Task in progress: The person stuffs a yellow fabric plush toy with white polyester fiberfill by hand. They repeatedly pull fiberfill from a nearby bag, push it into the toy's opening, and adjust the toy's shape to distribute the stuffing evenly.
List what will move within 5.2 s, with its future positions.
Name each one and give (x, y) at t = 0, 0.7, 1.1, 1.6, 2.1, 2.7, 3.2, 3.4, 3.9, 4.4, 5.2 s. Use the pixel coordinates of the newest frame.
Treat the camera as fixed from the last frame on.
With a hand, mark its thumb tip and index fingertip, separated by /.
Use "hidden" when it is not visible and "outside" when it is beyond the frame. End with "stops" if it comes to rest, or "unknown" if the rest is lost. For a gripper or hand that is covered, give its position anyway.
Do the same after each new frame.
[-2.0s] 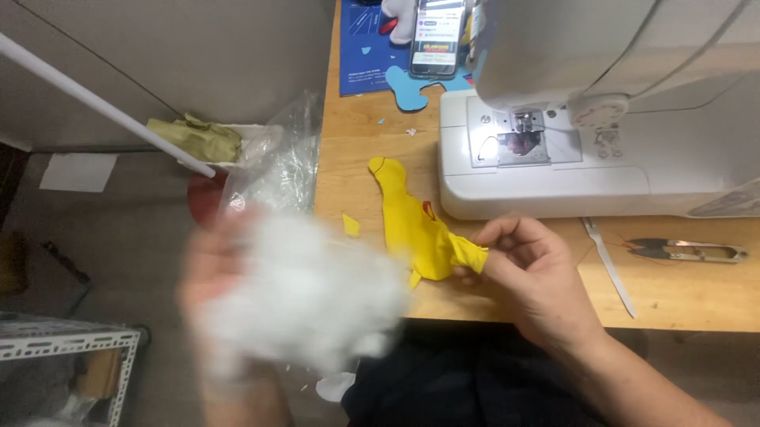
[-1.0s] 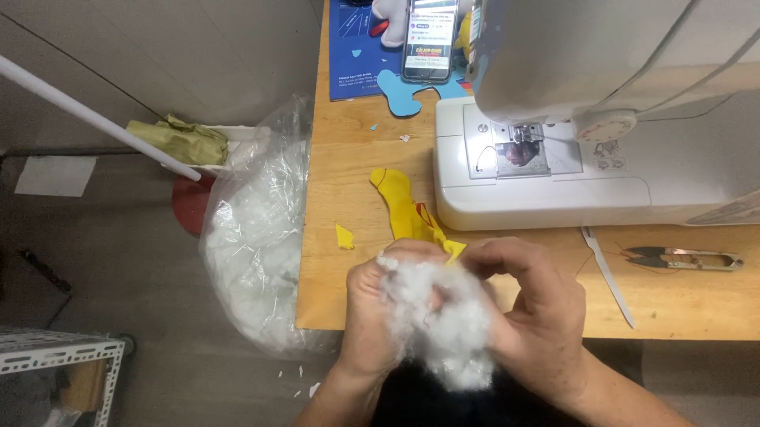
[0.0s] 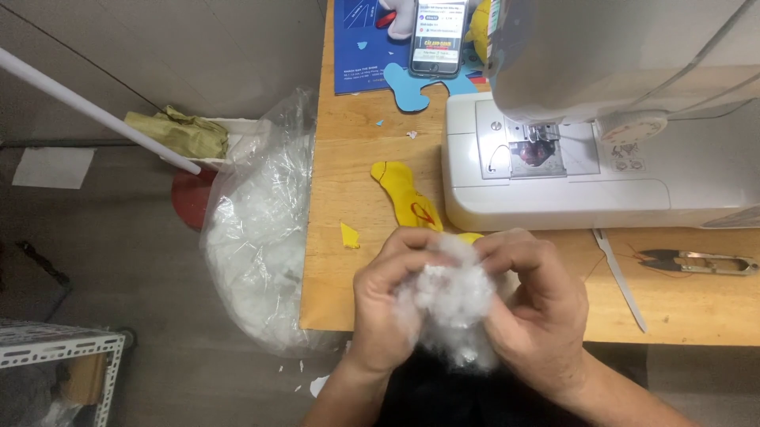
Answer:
clump of white fiberfill: (452, 301) (435, 300) (453, 305) (438, 295) (434, 304) (426, 289) (435, 307) (434, 306) (432, 313) (438, 309) (445, 299)
left hand: (447, 277)/(456, 262) (434, 258)/(418, 269) (449, 275)/(459, 243) (448, 252)/(420, 247) (441, 269)/(438, 240) (420, 264)/(402, 240) (402, 273)/(439, 255) (436, 261)/(427, 238) (430, 265)/(417, 222) (440, 276)/(422, 241) (425, 308)/(458, 251)
right hand: (467, 276)/(490, 274) (469, 268)/(452, 280) (467, 262)/(458, 250) (454, 282)/(440, 277) (452, 266)/(447, 250) (444, 286)/(441, 285) (461, 259)/(450, 252) (460, 263)/(461, 262) (452, 271)/(455, 267) (460, 277)/(468, 264) (463, 274)/(469, 278)

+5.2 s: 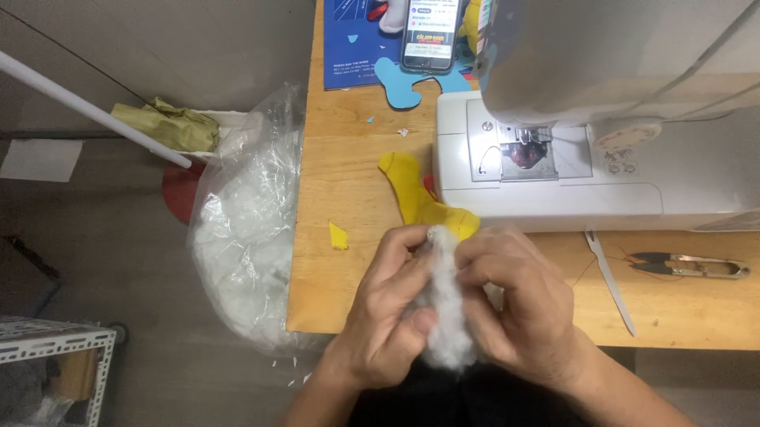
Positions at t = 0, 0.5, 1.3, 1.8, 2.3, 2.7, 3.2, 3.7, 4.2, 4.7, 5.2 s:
yellow fabric plush toy with red loop: (422, 206) (416, 213) (417, 220) (406, 214) (400, 209) (407, 217) (417, 208) (407, 219) (373, 213) (403, 210) (419, 203)
clump of white fiberfill: (445, 302) (432, 307) (419, 319) (404, 309) (415, 314) (415, 320) (418, 321) (412, 325) (422, 339) (422, 342) (444, 329)
left hand: (426, 314)/(458, 251) (434, 264)/(424, 265) (415, 296)/(411, 259) (426, 276)/(396, 238) (413, 274)/(385, 262) (423, 274)/(403, 259) (391, 291)/(411, 261) (418, 253)/(396, 236) (417, 301)/(401, 250) (413, 275)/(388, 252) (405, 305)/(430, 270)
right hand: (464, 276)/(470, 280) (455, 296)/(459, 297) (426, 302)/(423, 304) (426, 308)/(423, 313) (447, 283)/(436, 283) (448, 289)/(452, 290) (455, 283)/(454, 279) (428, 291)/(420, 292) (454, 271)/(462, 272) (446, 292)/(451, 291) (457, 279)/(469, 273)

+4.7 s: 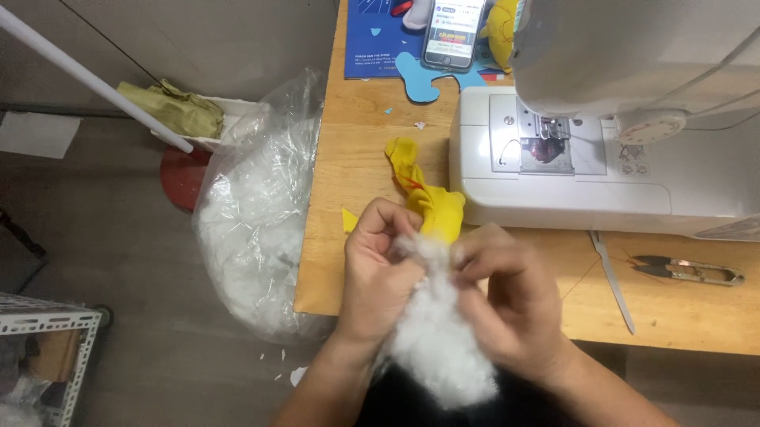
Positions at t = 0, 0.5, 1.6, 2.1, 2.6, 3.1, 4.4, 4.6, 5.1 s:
yellow fabric plush toy with red loop: (427, 199) (444, 193) (405, 203) (402, 200) (420, 201) (415, 192) (392, 134) (392, 136) (379, 151)
clump of white fiberfill: (437, 329) (461, 316) (438, 321) (438, 298) (433, 307) (431, 291) (437, 235) (422, 248) (409, 251)
left hand: (427, 266)/(407, 241) (423, 292)/(449, 259) (412, 262)/(411, 251) (404, 326)/(416, 250) (433, 274)/(417, 253) (398, 260)/(400, 249) (403, 230)/(425, 188) (392, 217)/(404, 212) (377, 214)/(383, 184)
right hand: (464, 281)/(472, 279) (476, 269)/(489, 263) (434, 253)/(436, 252) (453, 239)/(452, 236) (455, 259)/(447, 256) (448, 260)/(445, 253) (444, 194)/(441, 195) (428, 209)/(424, 211) (410, 234)/(415, 228)

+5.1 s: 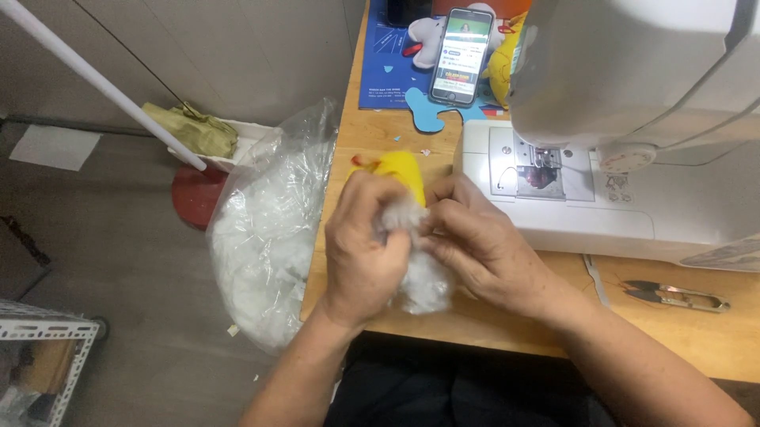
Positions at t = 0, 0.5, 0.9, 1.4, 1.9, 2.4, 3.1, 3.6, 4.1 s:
yellow fabric plush toy with red loop: (398, 172) (403, 186) (381, 170) (431, 180) (433, 178) (442, 173) (478, 171) (452, 171) (443, 179)
clump of white fiberfill: (420, 261) (432, 288) (425, 258) (443, 281) (454, 267) (444, 287) (445, 274) (443, 279) (437, 294)
left hand: (393, 228)/(400, 201) (410, 241)/(395, 243) (386, 239)/(388, 215) (432, 235)/(419, 231) (413, 243)/(415, 222) (435, 245)/(408, 197) (437, 238)/(447, 202) (410, 248)/(429, 255) (434, 248)/(432, 240)
right hand: (422, 244)/(426, 241) (419, 236)/(416, 234) (451, 204)/(452, 199) (439, 232)/(440, 234) (477, 222)/(472, 214) (460, 263)/(459, 252) (470, 238)/(467, 244) (452, 258)/(457, 248) (464, 246)/(459, 255)

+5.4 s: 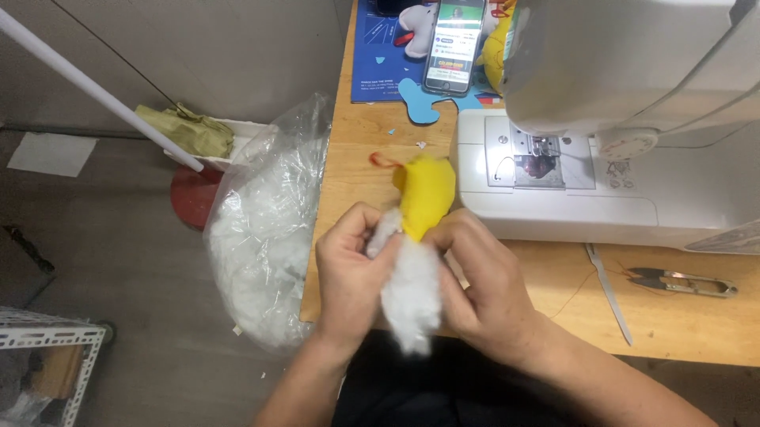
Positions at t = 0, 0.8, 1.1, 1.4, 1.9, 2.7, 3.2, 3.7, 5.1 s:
yellow fabric plush toy with red loop: (425, 192) (429, 184) (415, 188) (401, 194) (408, 202) (414, 166) (407, 193) (400, 200) (389, 186)
clump of white fiberfill: (410, 285) (404, 274) (403, 272) (401, 269) (409, 269) (422, 270) (415, 296) (394, 309) (405, 259)
left hand: (405, 233)/(389, 242) (406, 255)/(414, 187) (408, 243)/(417, 227) (407, 235)/(387, 244) (391, 270)/(385, 196) (405, 295)/(413, 245) (394, 259)/(380, 206) (399, 218)/(371, 225) (370, 253)/(373, 234)
right hand: (436, 254)/(432, 259) (428, 254)/(430, 257) (420, 255)/(424, 260) (415, 255)/(419, 264) (402, 264)/(408, 271) (452, 236)/(445, 233) (433, 257)/(431, 262) (416, 263)/(414, 270) (414, 258)/(422, 233)

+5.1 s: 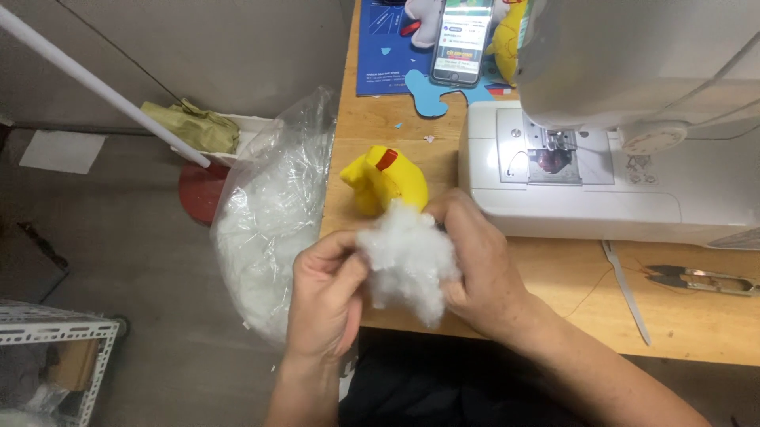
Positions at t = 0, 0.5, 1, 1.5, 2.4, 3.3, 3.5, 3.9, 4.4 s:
yellow fabric plush toy with red loop: (392, 181) (397, 196) (419, 177) (401, 187) (427, 168) (434, 168) (422, 177) (408, 180) (413, 187)
clump of white fiberfill: (408, 256) (413, 286) (415, 268) (399, 273) (402, 247) (408, 248) (396, 261) (395, 262) (402, 274)
left hand: (373, 251)/(375, 231) (406, 237)/(373, 222) (388, 249)/(397, 195) (413, 242)/(388, 204) (404, 258)/(408, 225) (401, 284)/(419, 236) (399, 244)/(391, 205) (382, 289)/(376, 211) (368, 260)/(400, 235)
right hand: (418, 255)/(426, 230) (433, 263)/(428, 251) (440, 247)/(438, 237) (432, 246)/(430, 243) (432, 244)/(432, 244) (429, 243)/(436, 247) (404, 252)/(411, 255) (426, 240)/(430, 244) (426, 247)/(430, 254)

